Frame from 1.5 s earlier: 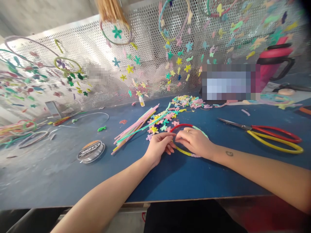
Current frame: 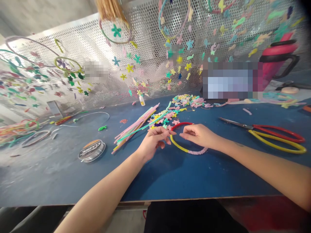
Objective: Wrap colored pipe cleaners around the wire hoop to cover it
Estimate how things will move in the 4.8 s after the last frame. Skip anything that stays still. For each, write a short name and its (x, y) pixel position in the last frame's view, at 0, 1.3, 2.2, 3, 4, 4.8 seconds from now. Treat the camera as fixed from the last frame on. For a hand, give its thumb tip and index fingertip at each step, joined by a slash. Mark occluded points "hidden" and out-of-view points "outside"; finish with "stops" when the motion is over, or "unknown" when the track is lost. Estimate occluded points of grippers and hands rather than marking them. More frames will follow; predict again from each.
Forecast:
multicolored pipe-cleaner hoop: (190, 138) (191, 139) (191, 139) (193, 140) (191, 139) (195, 142)
left hand: (170, 133)/(168, 137) (171, 143)/(168, 146) (168, 143)/(166, 146) (176, 133)/(176, 135) (176, 134)/(175, 136) (185, 140)/(186, 142)
right hand: (181, 135)/(187, 139) (191, 140)/(196, 139) (190, 139)/(196, 139) (177, 137)/(176, 138) (185, 125)/(180, 124) (179, 126)/(173, 123)

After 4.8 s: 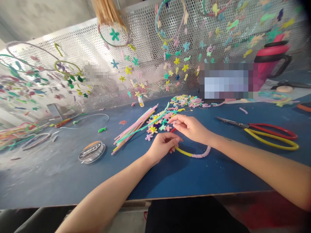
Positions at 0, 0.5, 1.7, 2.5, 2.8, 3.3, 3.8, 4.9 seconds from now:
left hand: (181, 139)/(183, 141) (176, 137)/(177, 139) (174, 139)/(173, 141) (171, 139)/(173, 140) (170, 141)/(173, 140) (173, 143)/(175, 141) (173, 143)/(176, 143) (172, 140)/(170, 143)
right hand: (175, 125)/(170, 123) (179, 132)/(182, 133) (176, 140)/(176, 144) (174, 140)/(174, 142) (174, 137)/(174, 143) (174, 134)/(174, 138) (175, 133)/(175, 136) (177, 137)/(181, 139)

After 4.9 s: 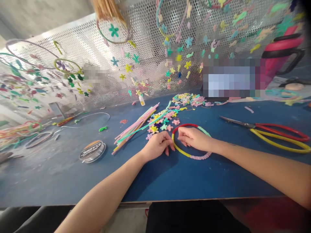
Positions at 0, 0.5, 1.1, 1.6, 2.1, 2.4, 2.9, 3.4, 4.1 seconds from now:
red and yellow scissors: (267, 133) (267, 133) (267, 133) (267, 133) (267, 133) (267, 133) (267, 130) (246, 134) (211, 142)
left hand: (174, 141)/(172, 144) (172, 143)/(171, 145) (167, 133)/(165, 136) (161, 124)/(159, 123) (186, 141)/(182, 137) (183, 137)/(181, 138) (177, 134)/(177, 132) (175, 134)/(175, 131) (173, 135)/(174, 132)
right hand: (178, 138)/(183, 140) (181, 139)/(185, 142) (182, 133)/(187, 136) (185, 130)/(190, 135) (189, 130)/(191, 133) (207, 127)/(207, 130) (275, 135)/(279, 132) unknown

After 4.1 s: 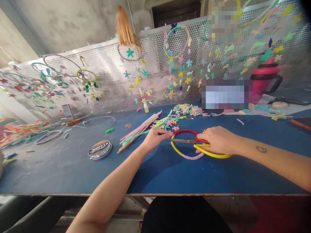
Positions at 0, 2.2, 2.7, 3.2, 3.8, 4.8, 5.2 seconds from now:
red and yellow scissors: (203, 144) (266, 145) stops
left hand: (173, 135)/(174, 134) (172, 134)/(175, 136) (173, 130)/(173, 132) (170, 104)/(172, 106) (179, 100)/(180, 105) (186, 97)/(189, 102) (184, 87)/(189, 91)

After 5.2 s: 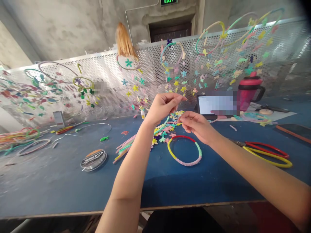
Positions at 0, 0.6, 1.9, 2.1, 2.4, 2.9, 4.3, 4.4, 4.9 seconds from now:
left hand: (183, 98)/(188, 101) (172, 90)/(174, 86) (174, 87)/(176, 81) (174, 86)/(176, 80) (174, 88)/(173, 79) (159, 112)/(160, 110) (173, 111)/(175, 111) (174, 110)/(175, 110) (178, 109)/(179, 109)
right hand: (183, 120)/(183, 122) (179, 122)/(179, 125) (176, 119)/(178, 121) (176, 119)/(177, 121) (175, 119)/(177, 122) (176, 119)/(178, 121) (177, 116)/(178, 119) stops

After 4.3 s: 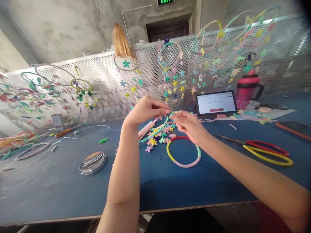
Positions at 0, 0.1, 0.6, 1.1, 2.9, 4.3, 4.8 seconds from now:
red and yellow scissors: (257, 148) (257, 148) (257, 148) (257, 148) (218, 132) (205, 121) (231, 128)
left hand: (171, 112)/(173, 112) (171, 111)/(173, 111) (175, 110)/(176, 109) (174, 109)/(175, 107) (174, 110)/(174, 110) (175, 111)/(176, 111) (170, 104)/(168, 105)
right hand: (175, 117)/(176, 120) (175, 118)/(175, 120) (175, 117)/(176, 120) (173, 119)/(175, 121) (211, 140)/(214, 127) (197, 124)/(212, 119) (226, 127)/(241, 128)

